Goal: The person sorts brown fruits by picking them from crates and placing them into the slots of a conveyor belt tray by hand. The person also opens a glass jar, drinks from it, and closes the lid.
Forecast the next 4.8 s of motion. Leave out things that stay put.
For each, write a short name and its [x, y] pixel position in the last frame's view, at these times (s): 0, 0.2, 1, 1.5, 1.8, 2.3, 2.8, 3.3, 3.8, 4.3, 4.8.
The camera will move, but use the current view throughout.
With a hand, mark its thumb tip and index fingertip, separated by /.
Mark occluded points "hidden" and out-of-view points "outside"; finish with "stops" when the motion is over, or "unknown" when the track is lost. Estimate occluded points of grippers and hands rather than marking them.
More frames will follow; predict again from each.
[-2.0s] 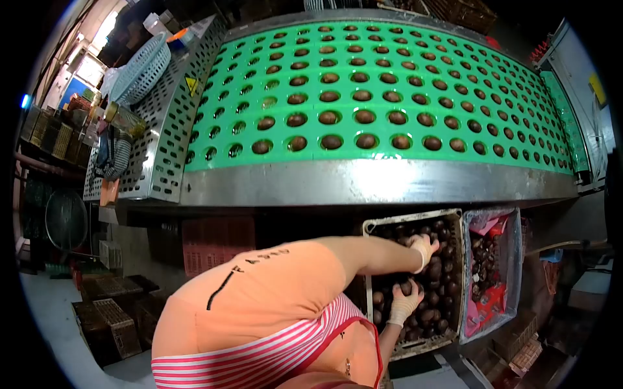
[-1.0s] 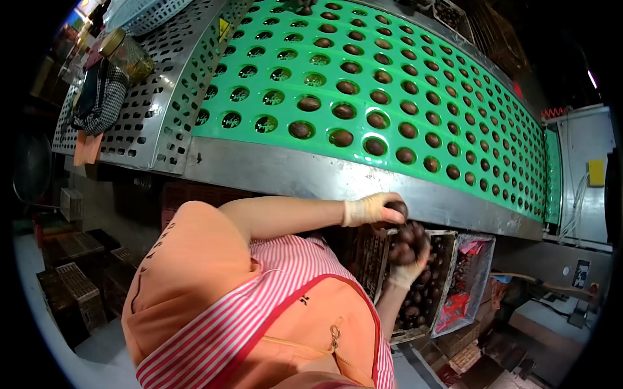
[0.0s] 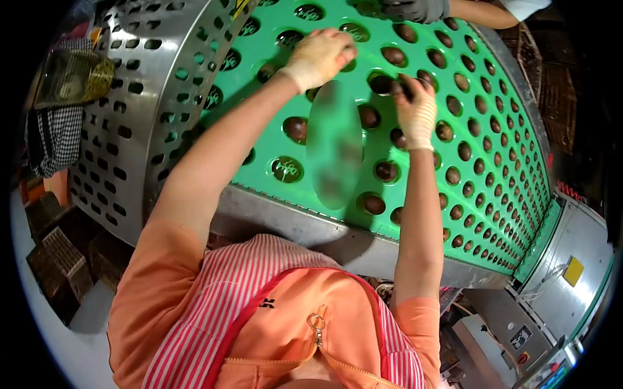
handful of brown fruits: hidden hidden hidden hidden hidden hidden hidden [380, 294] [379, 285] [392, 325] [209, 197]
left hand: [349, 59]/[344, 51] [333, 45]/[336, 34] [248, 169]/[251, 146] [250, 178]/[251, 154] [347, 280]/[362, 255] [367, 310]/[391, 302] [367, 309]/[382, 301] [361, 309]/[374, 304] [366, 298]/[377, 288] [384, 336]/[393, 326] [217, 199]/[226, 180]
right hand: [388, 89]/[396, 76] [308, 164]/[309, 139] [270, 146]/[264, 130] [325, 216]/[333, 203] [389, 314]/[406, 315] [356, 326]/[375, 325] [387, 302]/[404, 299] [378, 302]/[390, 296] [370, 299]/[382, 291] [368, 299]/[375, 289] [372, 292]/[377, 289]

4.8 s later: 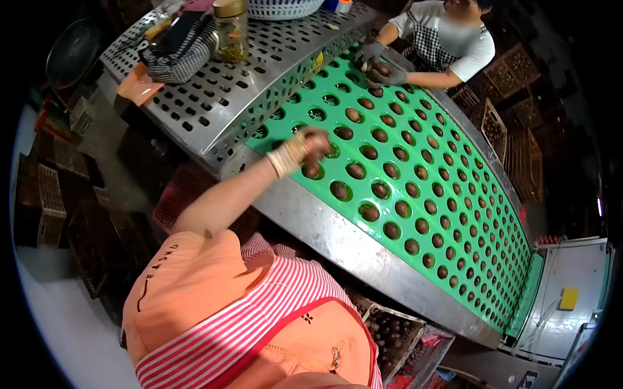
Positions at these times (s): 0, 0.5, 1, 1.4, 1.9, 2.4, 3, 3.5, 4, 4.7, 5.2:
handful of brown fruits: hidden hidden hidden [389, 212] [378, 210] [368, 209] [369, 152] [379, 183] [368, 218] [354, 232] [341, 187]
handful of brown fruits: [316, 146] [322, 117] hidden hidden hidden hidden hidden hidden hidden hidden hidden
brown oval fruit: hidden hidden hidden [375, 206] [343, 150] [314, 106] hidden hidden hidden hidden hidden
left hand: [327, 143]/[328, 143] [323, 128]/[321, 116] [353, 108]/[351, 100] [384, 198]/[390, 188] [348, 216]/[356, 191] [318, 115]/[316, 100] [336, 133]/[340, 123] [299, 121]/[307, 107] [350, 192]/[364, 169] [280, 139]/[285, 125] [282, 150]/[285, 150]
right hand: [362, 338]/[367, 339] [377, 294]/[377, 296] [438, 329]/[436, 325] [403, 210]/[396, 201] [346, 201]/[346, 196] [374, 193]/[364, 187] [368, 140]/[365, 136] [383, 166]/[377, 160] [372, 202]/[368, 189] [363, 213]/[354, 202] [335, 183]/[336, 174]

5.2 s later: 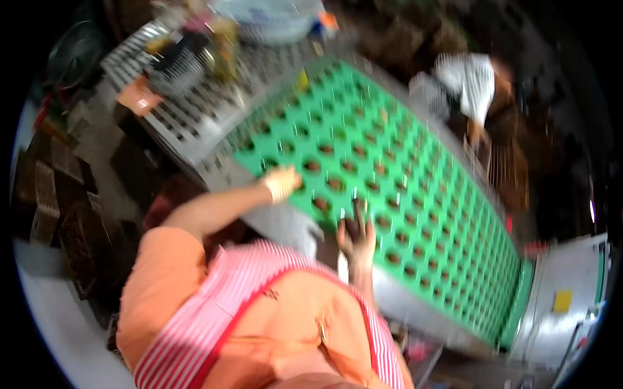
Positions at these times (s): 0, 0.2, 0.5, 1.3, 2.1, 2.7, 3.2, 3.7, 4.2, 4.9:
handful of brown fruits: [353, 227] [337, 181] [343, 130] hidden hidden hidden hidden hidden hidden hidden
handful of brown fruits: hidden hidden hidden hidden hidden hidden [322, 315] [319, 320] [308, 314] [326, 238]
handful of brown fruits: hidden hidden hidden hidden hidden hidden [337, 306] [328, 310] [318, 309] [317, 226]
left hand: [292, 185]/[294, 184] [288, 183]/[300, 177] [253, 162]/[262, 152] [215, 125]/[212, 104] [288, 290]/[310, 288] [316, 303]/[342, 302] [311, 302]/[342, 304] [310, 314]/[336, 308] [308, 316]/[325, 308] [312, 242]/[325, 221]
right hand: [348, 223]/[349, 213] [333, 180]/[337, 170] [337, 136]/[340, 127] [310, 159]/[317, 153] [280, 307]/[288, 308] [330, 328]/[332, 336] [327, 316]/[330, 325] [336, 317]/[331, 316] [325, 319]/[322, 310] [324, 232]/[329, 229]

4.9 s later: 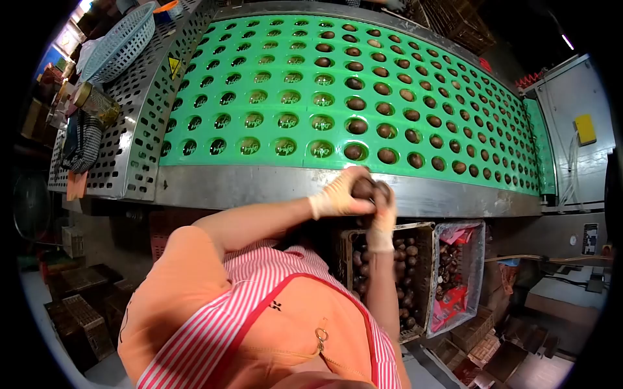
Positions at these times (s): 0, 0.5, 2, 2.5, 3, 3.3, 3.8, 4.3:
handful of brown fruits: [381, 195] [320, 115] hidden hidden hidden hidden hidden hidden
handful of brown fruits: [363, 189] [288, 112] hidden hidden hidden hidden hidden hidden
handful of brown fruits: hidden hidden hidden hidden hidden [371, 299] [373, 299] [281, 141]
handful of brown fruits: hidden hidden hidden hidden hidden [379, 258] [376, 249] [209, 120]
left hand: [369, 210]/[368, 176] [292, 123]/[292, 104] [278, 134]/[283, 132] [361, 275]/[389, 256] [361, 268]/[374, 260] [352, 276]/[370, 269] [370, 268]/[379, 251] [216, 122]/[217, 115]
right hand: [375, 190]/[376, 182] [325, 119]/[323, 103] [321, 214]/[327, 205] [364, 302]/[381, 297] [369, 293]/[383, 291] [364, 299]/[378, 296] [364, 302]/[376, 293] [269, 152]/[278, 133]

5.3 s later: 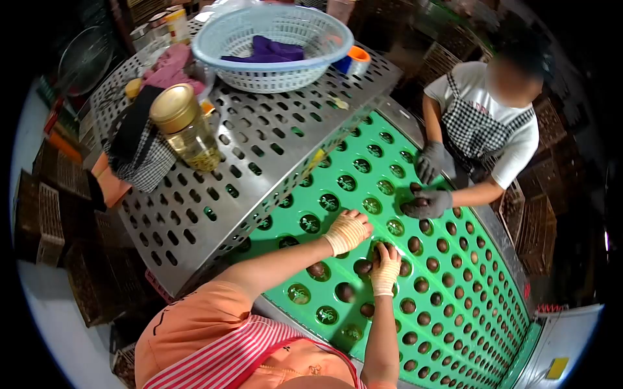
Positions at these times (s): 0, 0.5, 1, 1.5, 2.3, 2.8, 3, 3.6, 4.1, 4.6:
handful of brown fruits: hidden hidden hidden hidden outside outside outside outside outside [288, 264]
handful of brown fruits: hidden hidden hidden hidden outside outside outside outside outside [261, 262]
left hand: [367, 236]/[367, 231] [374, 255]/[384, 235] outside outside outside outside outside outside outside [274, 271]/[267, 249]
right hand: [375, 254]/[379, 243] [466, 328]/[503, 339] outside outside outside outside outside outside outside/[395, 388] [274, 267]/[288, 253]

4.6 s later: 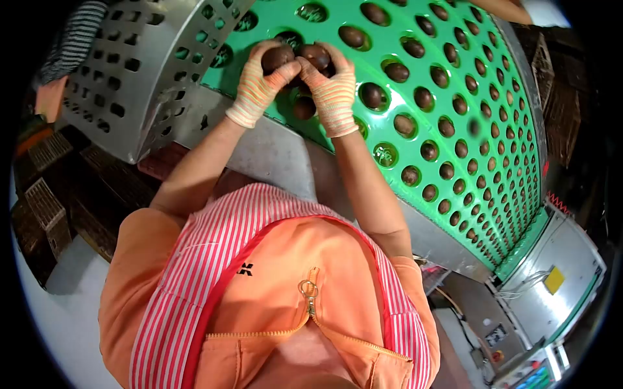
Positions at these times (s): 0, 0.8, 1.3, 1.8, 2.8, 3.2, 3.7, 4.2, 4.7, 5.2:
handful of brown fruits: [314, 59] [342, 18] hidden hidden hidden hidden hidden hidden hidden hidden
handful of brown fruits: [277, 59] [286, 45] [279, 86] hidden hidden hidden hidden hidden hidden hidden
brown oval fruit: hidden hidden hidden [310, 66] [310, 66] [310, 66] [310, 66] [267, 74] [265, 26] hidden
left hand: [297, 68]/[285, 44] [297, 57]/[289, 31] [277, 104]/[283, 74] [286, 109]/[288, 91] [300, 157]/[308, 124] [296, 153]/[301, 121] [308, 119]/[312, 87] [277, 81]/[282, 55] [286, 36]/[287, 23] [289, 47]/[291, 34]
right hand: [297, 64]/[313, 47] [322, 21]/outside [330, 133]/[331, 105] [355, 175]/[365, 165] [373, 163]/[375, 150] [390, 182]/[402, 163] [389, 172]/[397, 165] [397, 173]/[405, 167] [388, 183]/[398, 181] [377, 191]/[386, 189]

